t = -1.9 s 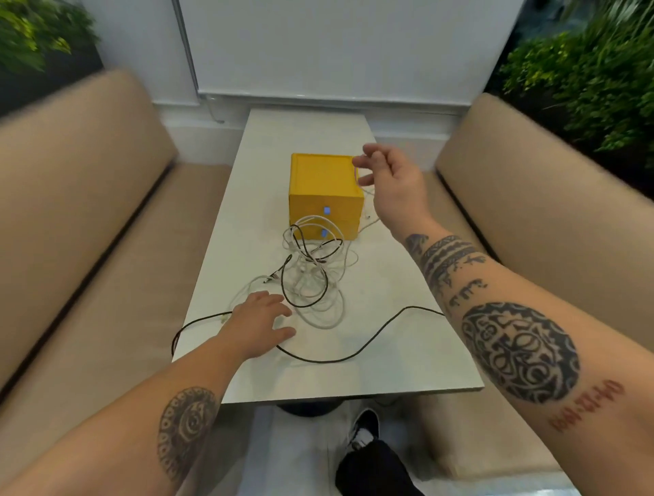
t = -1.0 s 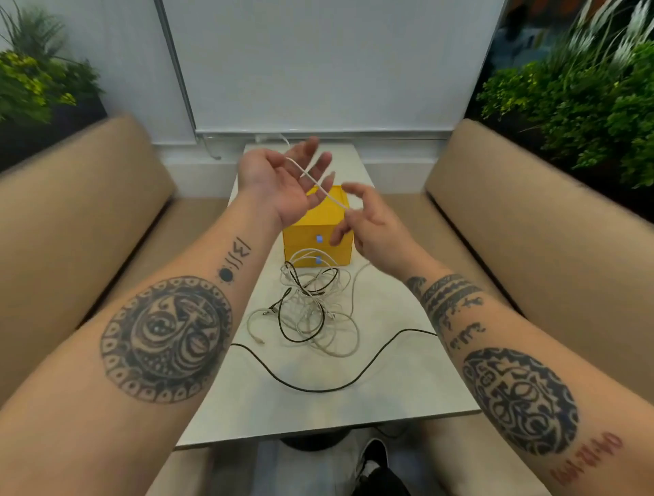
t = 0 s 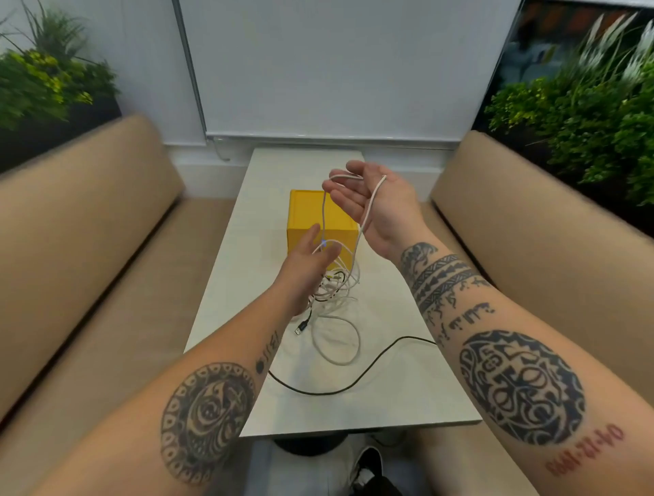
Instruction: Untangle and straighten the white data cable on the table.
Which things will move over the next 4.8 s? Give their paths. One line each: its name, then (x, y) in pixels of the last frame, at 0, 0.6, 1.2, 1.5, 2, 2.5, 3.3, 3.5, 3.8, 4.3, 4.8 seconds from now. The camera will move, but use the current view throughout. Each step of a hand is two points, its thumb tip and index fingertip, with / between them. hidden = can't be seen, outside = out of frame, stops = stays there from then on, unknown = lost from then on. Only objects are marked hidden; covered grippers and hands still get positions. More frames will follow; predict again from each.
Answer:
thin white cable: (368, 210) (376, 126) (336, 212) (332, 210) (324, 171) (308, 202) (340, 215) (320, 207) (315, 208) (298, 213) (335, 205)
tangle of black and white cables: (329, 286) (315, 289) (328, 305) stops
left hand: (336, 243)/(326, 227) (305, 145)/(320, 151) (309, 230)/(316, 231) (345, 226)/(345, 233) (326, 168)/(333, 173) (279, 194)/(284, 198) (366, 243)/(368, 253) (336, 207)/(347, 217) (317, 181)/(331, 193) (314, 223)/(319, 231) (346, 221)/(353, 233)
right hand: (367, 165)/(349, 171) (321, 302)/(338, 283) (350, 202)/(342, 208) (339, 187)/(328, 184) (325, 263)/(341, 247) (376, 235)/(368, 247) (350, 150)/(345, 156) (367, 205)/(359, 206) (348, 253)/(338, 258) (375, 185)/(368, 186) (373, 154)/(376, 147)

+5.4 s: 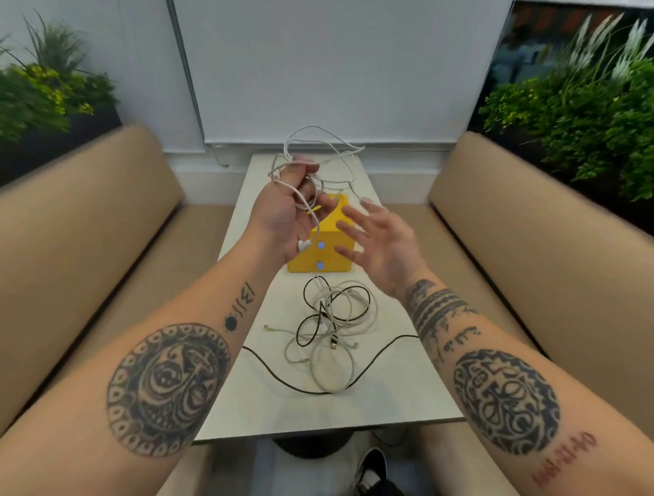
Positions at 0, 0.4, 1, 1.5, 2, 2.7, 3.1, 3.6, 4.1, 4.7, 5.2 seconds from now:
thin white cable: (307, 169) (317, 265) (381, 428) (387, 437) (362, 434) (360, 426) (412, 407) (447, 370) (406, 356) (357, 330) (357, 370)
left hand: (316, 166)/(316, 173) (333, 275)/(336, 287) (339, 351)/(351, 343) (338, 237)/(355, 262) (334, 259)/(327, 275) (320, 251)/(324, 278) (221, 298)/(217, 318) (180, 354)/(180, 369) (228, 318)/(231, 318) (266, 330)/(272, 343) (274, 382)/(285, 382)
right hand: (364, 210)/(356, 203) (391, 204)/(365, 213) (351, 291)/(356, 316) (344, 284)/(351, 313) (327, 270)/(337, 292) (325, 252)/(333, 273) (374, 303)/(385, 322) (386, 310)/(396, 327) (346, 313)/(354, 329) (382, 325)/(391, 343) (398, 355)/(394, 337)

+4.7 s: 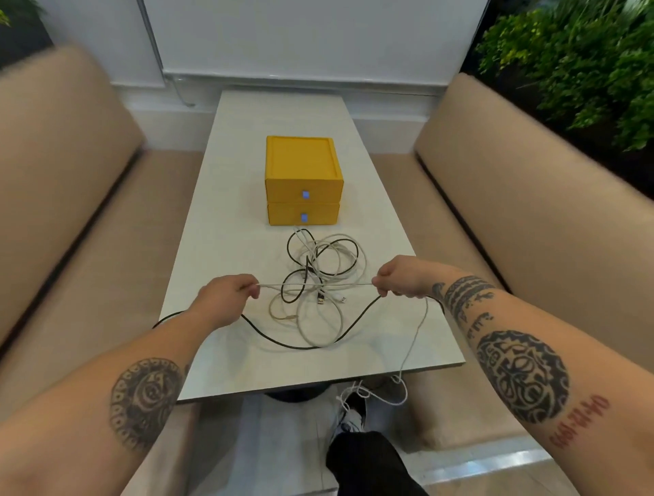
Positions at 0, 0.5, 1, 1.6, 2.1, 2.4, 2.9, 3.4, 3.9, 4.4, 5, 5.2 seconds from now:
thin white cable: (347, 284) (345, 324) (338, 314) (349, 306) (342, 314) (347, 310) (349, 317) (368, 321) (347, 319) (340, 328) (337, 331) (446, 327)
long black cable: (307, 348) (307, 348) (321, 325) (329, 311) (328, 321) (330, 321) (338, 320) stops
left hand: (248, 286)/(255, 300) (259, 339)/(270, 338) (243, 327)/(253, 321) (231, 313)/(234, 309) (233, 320)/(238, 316) (234, 321)/(241, 317) (246, 328)/(259, 309) (325, 292)/(338, 283) (441, 332)/(446, 316) (438, 330)/(441, 316) (432, 330)/(435, 317) (430, 327)/(435, 316)
right hand: (374, 279)/(384, 297) (388, 308)/(384, 291) (386, 307)/(391, 317) (436, 306)/(445, 314) (458, 328)/(454, 327) (444, 319)/(442, 311) (459, 331)/(452, 320) (451, 331)/(449, 325) (459, 359)/(463, 339) (449, 370)/(447, 356) (460, 361)/(458, 363) (490, 361)/(487, 363)

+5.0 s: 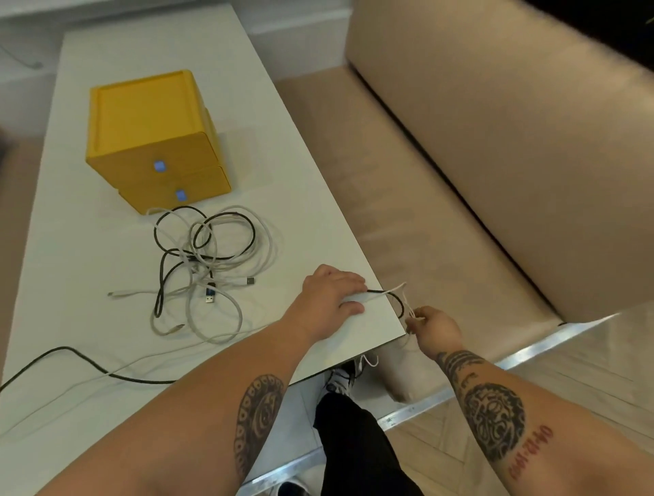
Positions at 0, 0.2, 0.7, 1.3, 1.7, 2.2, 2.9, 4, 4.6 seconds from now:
thin white cable: (255, 329) (386, 290) (405, 285) (426, 283) (416, 230) (395, 252) (293, 277) (210, 347) (158, 377)
left hand: (362, 303)/(366, 284) (360, 300)/(366, 283) (361, 300)/(370, 287) (422, 271)/(420, 282) (381, 227)/(392, 243) (381, 205)/(395, 208) (424, 297)/(427, 301) (120, 346)/(145, 317) (104, 395)/(100, 340)
right hand: (410, 320)/(410, 321) (442, 314)/(441, 314) (460, 329)/(456, 339) (440, 279)/(439, 287) (445, 288)/(443, 291) (441, 296)/(446, 307) (471, 298)/(465, 297) (345, 320)/(329, 284) (273, 333)/(271, 277)

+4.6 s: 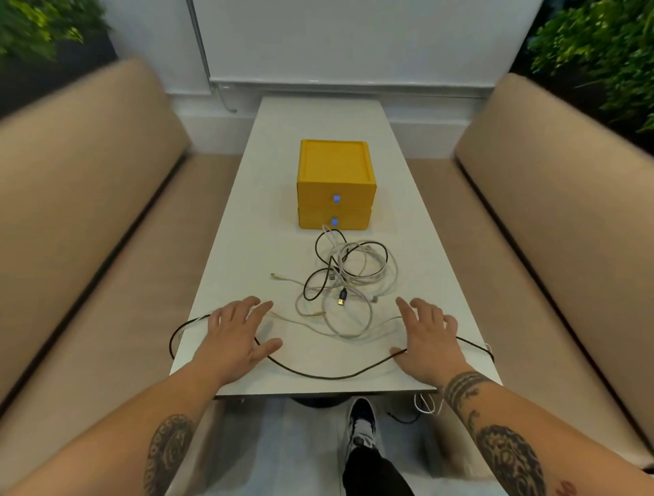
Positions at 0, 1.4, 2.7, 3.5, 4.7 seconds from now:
thin white cable: (332, 335) (333, 343) (333, 349) stops
thick grey-white cable: (350, 286) (350, 286) (354, 123) (350, 91) outside
long black cable: (329, 377) (330, 347) (336, 366) stops
tangle of black and white cables: (342, 266) (342, 266) (342, 266) (342, 266) (333, 249)
left hand: (276, 339)/(269, 302) (243, 329)/(250, 331) (331, 192)/(332, 179) (376, 181)/(374, 205) outside
right hand: (392, 344)/(400, 299) (430, 343)/(419, 330) (376, 120)/(356, 129) (402, 49)/(381, 67) (341, 244)/(348, 244)

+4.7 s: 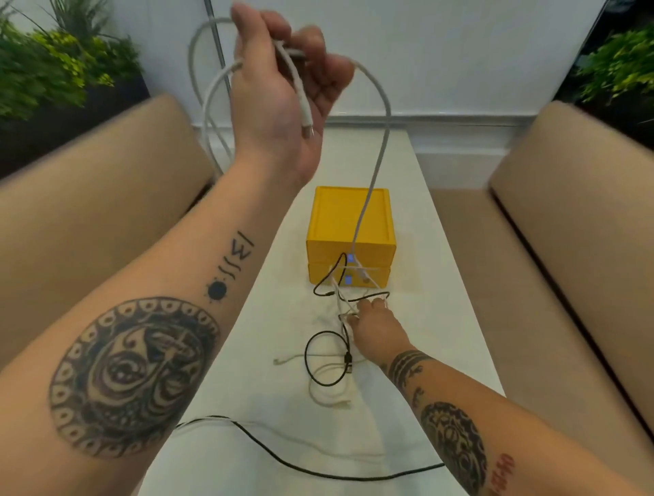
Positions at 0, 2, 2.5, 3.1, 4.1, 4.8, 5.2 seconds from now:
thick grey-white cable: (353, 66) (346, 334) (308, 361) (275, 357) (299, 332) (352, 418) (362, 411)
right hand: (352, 316)/(362, 312) (496, 311)/(489, 307) (416, 300)/(417, 307) (307, 307)/(305, 320) (337, 338)/(354, 339) (460, 440)/(467, 443) (540, 434)/(544, 455)

